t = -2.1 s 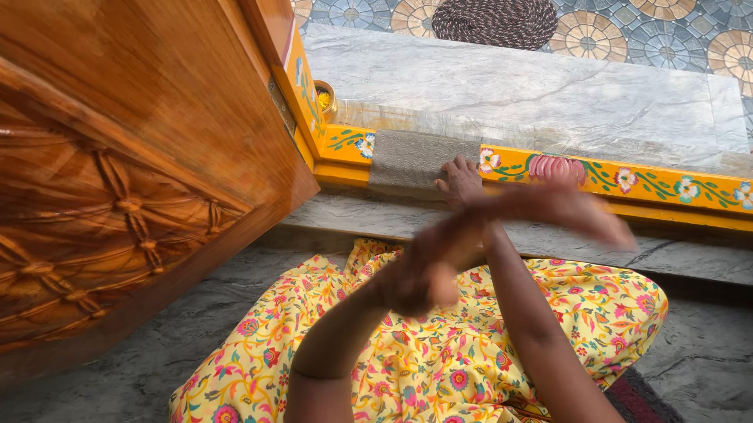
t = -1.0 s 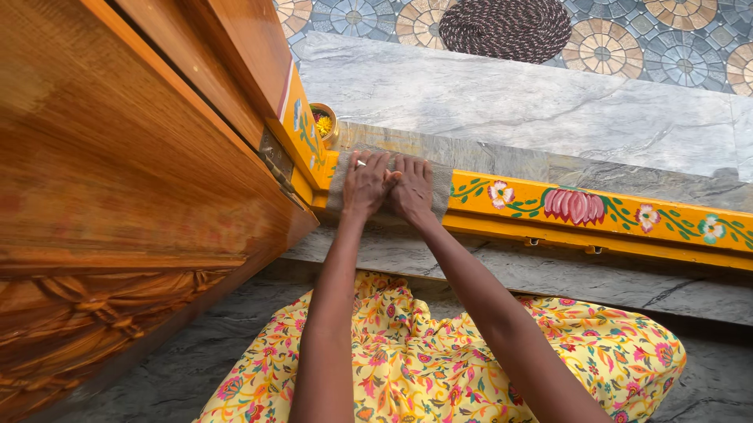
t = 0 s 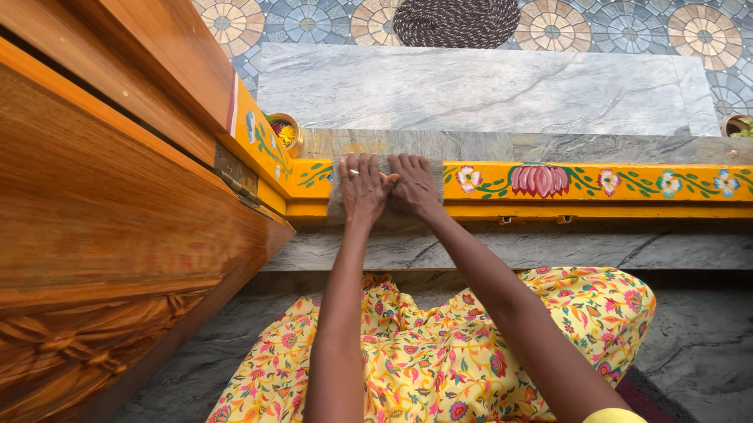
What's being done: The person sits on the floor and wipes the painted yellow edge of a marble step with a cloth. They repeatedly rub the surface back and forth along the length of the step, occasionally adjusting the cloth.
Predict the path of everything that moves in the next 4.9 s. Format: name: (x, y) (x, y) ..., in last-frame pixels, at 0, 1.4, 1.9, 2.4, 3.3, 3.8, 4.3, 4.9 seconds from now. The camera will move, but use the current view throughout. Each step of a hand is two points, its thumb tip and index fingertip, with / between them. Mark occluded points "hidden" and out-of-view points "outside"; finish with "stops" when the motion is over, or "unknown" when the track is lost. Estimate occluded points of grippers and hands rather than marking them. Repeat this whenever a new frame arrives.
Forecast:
grey wiping cloth: (386, 190) (353, 193) (419, 189) (418, 201) (487, 187) (599, 203) (665, 202) (670, 203)
left hand: (396, 177)/(371, 155) (354, 201)/(323, 171) (418, 225)/(399, 187) (415, 233)/(393, 191) (450, 242)/(448, 206) (479, 206)/(473, 175) (472, 177)/(465, 161) (468, 180)/(459, 166)
right hand: (383, 175)/(392, 157) (338, 195)/(345, 163) (411, 208)/(417, 177) (392, 188)/(397, 163) (473, 167)/(486, 152) (604, 168)/(613, 165) (669, 168)/(675, 168) (669, 169)/(663, 172)

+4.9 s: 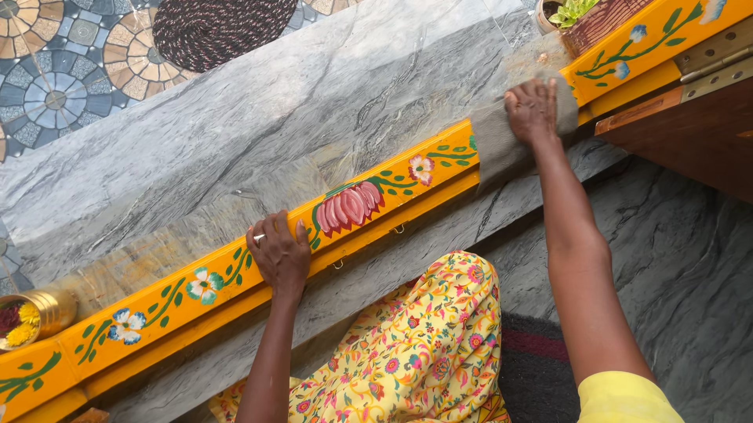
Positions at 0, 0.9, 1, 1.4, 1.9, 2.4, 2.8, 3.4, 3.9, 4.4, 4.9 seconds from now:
grey wiping cloth: (525, 127) (378, 201) (412, 179) (484, 138) (535, 118) (516, 127) (450, 159) (312, 230) (310, 224) (252, 255) (176, 293)
left hand: (300, 223)/(283, 212) (295, 215)/(285, 200) (291, 217)/(282, 200) (283, 219)/(275, 203) (287, 219)/(278, 202) (292, 219)/(282, 203) (303, 213)/(290, 199) (298, 204)/(282, 183) (311, 220)/(283, 194) (255, 241)/(224, 220) (162, 278)/(130, 269)
right hand: (509, 93)/(509, 94) (349, 182)/(357, 164) (384, 163)/(390, 150) (465, 122)/(464, 109) (518, 93)/(519, 83) (494, 93)/(497, 96) (410, 133)/(421, 138) (290, 192)/(297, 183) (298, 196)/(298, 171) (259, 232)/(253, 201) (168, 269)/(177, 257)

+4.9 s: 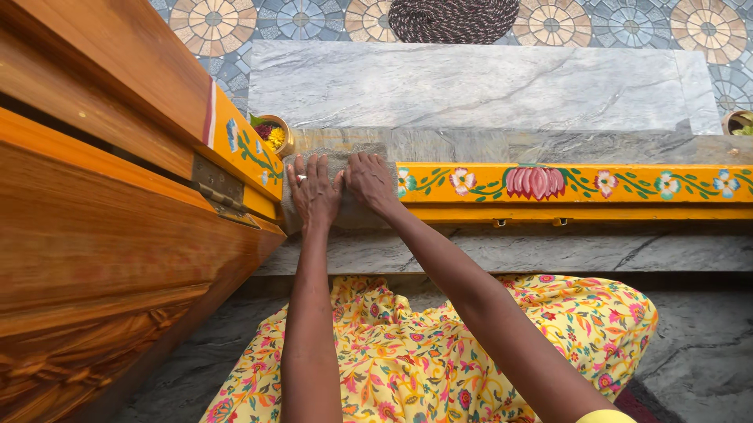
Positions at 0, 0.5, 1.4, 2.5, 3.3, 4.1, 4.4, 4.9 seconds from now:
grey wiping cloth: (339, 190) (341, 189) (409, 195) (339, 190) (415, 189) (391, 189) (342, 187) (335, 191)
left hand: (340, 172)/(320, 155) (340, 171)/(322, 153) (418, 196)/(400, 162) (333, 172)/(318, 159) (424, 203)/(401, 159) (365, 208)/(368, 159) (312, 183)/(313, 154) (306, 186)/(302, 152)
right hand: (347, 169)/(353, 164) (344, 159)/(355, 167) (423, 193)/(430, 160) (327, 208)/(331, 160) (413, 202)/(410, 158) (379, 205)/(388, 159) (329, 205)/(335, 159) (318, 206)/(323, 163)

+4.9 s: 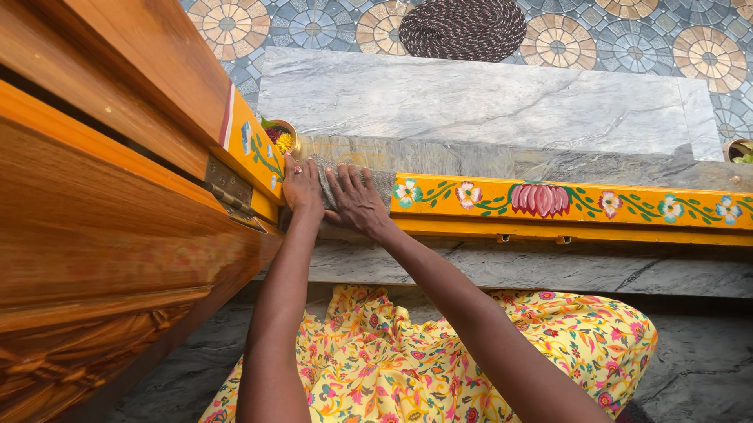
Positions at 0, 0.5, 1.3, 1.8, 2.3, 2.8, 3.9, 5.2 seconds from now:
grey wiping cloth: (341, 197) (348, 200) (429, 208) (420, 205) (420, 203) (421, 208) (431, 206) (509, 212)
left hand: (311, 191)/(308, 156) (341, 219)/(346, 165) (417, 240)/(405, 192) (407, 205)/(385, 175) (387, 195)/(377, 170) (393, 206)/(378, 173) (390, 207)/(381, 177) (400, 216)/(386, 181)
right hand: (324, 212)/(331, 169) (346, 213)/(350, 175) (444, 215)/(450, 181) (428, 200)/(440, 172) (393, 187)/(404, 163) (398, 198)/(409, 169) (388, 185)/(398, 168) (474, 191)/(484, 174)

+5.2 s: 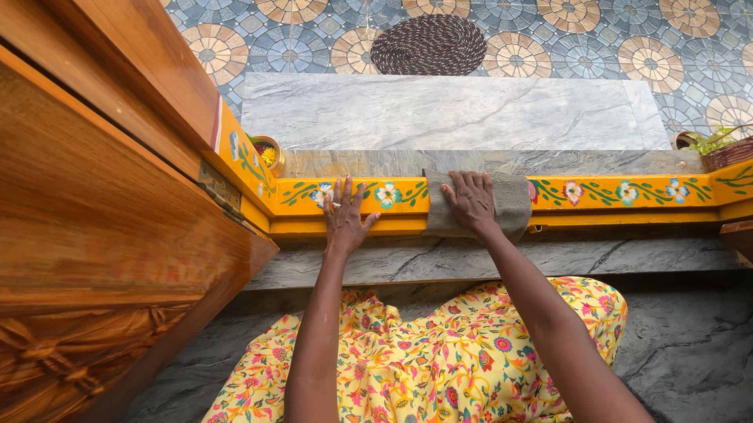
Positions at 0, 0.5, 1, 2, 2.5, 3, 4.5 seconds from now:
grey wiping cloth: (478, 204) (457, 209) (420, 210) (422, 211) (424, 209) (406, 211) (411, 204)
left hand: (379, 216)/(363, 185) (378, 216)/(362, 185) (376, 212)/(361, 185) (375, 213)/(362, 185) (426, 201)/(411, 174) (407, 201)/(393, 176) (462, 277)/(507, 288)
right hand: (444, 187)/(453, 172) (420, 192)/(435, 173) (382, 196)/(398, 175) (396, 207)/(400, 178) (407, 210)/(407, 179) (386, 211)/(387, 178) (384, 202)/(391, 172)

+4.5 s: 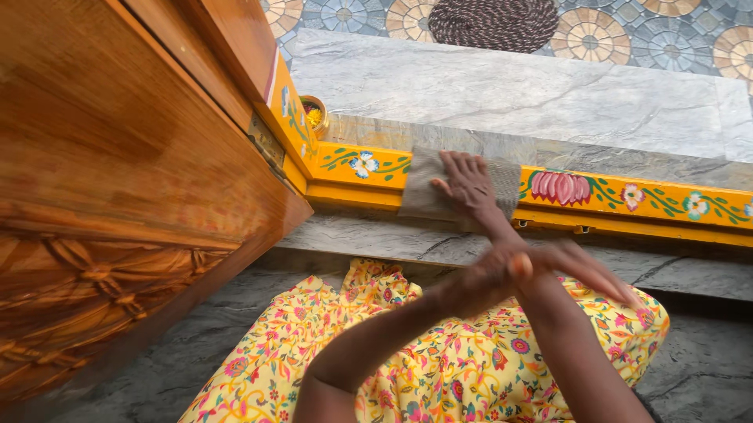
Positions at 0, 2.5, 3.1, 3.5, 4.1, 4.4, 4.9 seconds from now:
grey wiping cloth: (461, 187) (488, 179) (466, 181) (394, 176) (386, 178) (457, 181) (455, 187)
left hand: (523, 266)/(567, 286) (659, 288)/(670, 261) (442, 154)/(430, 140) (392, 146)/(382, 135) (391, 156)/(376, 143) (407, 167)/(391, 157) (408, 169)/(411, 167)
right hand: (433, 181)/(445, 150) (460, 170)/(470, 144) (449, 176)/(456, 149) (411, 153)/(401, 137) (373, 171)/(373, 146) (429, 168)/(440, 147) (425, 173)/(439, 147)

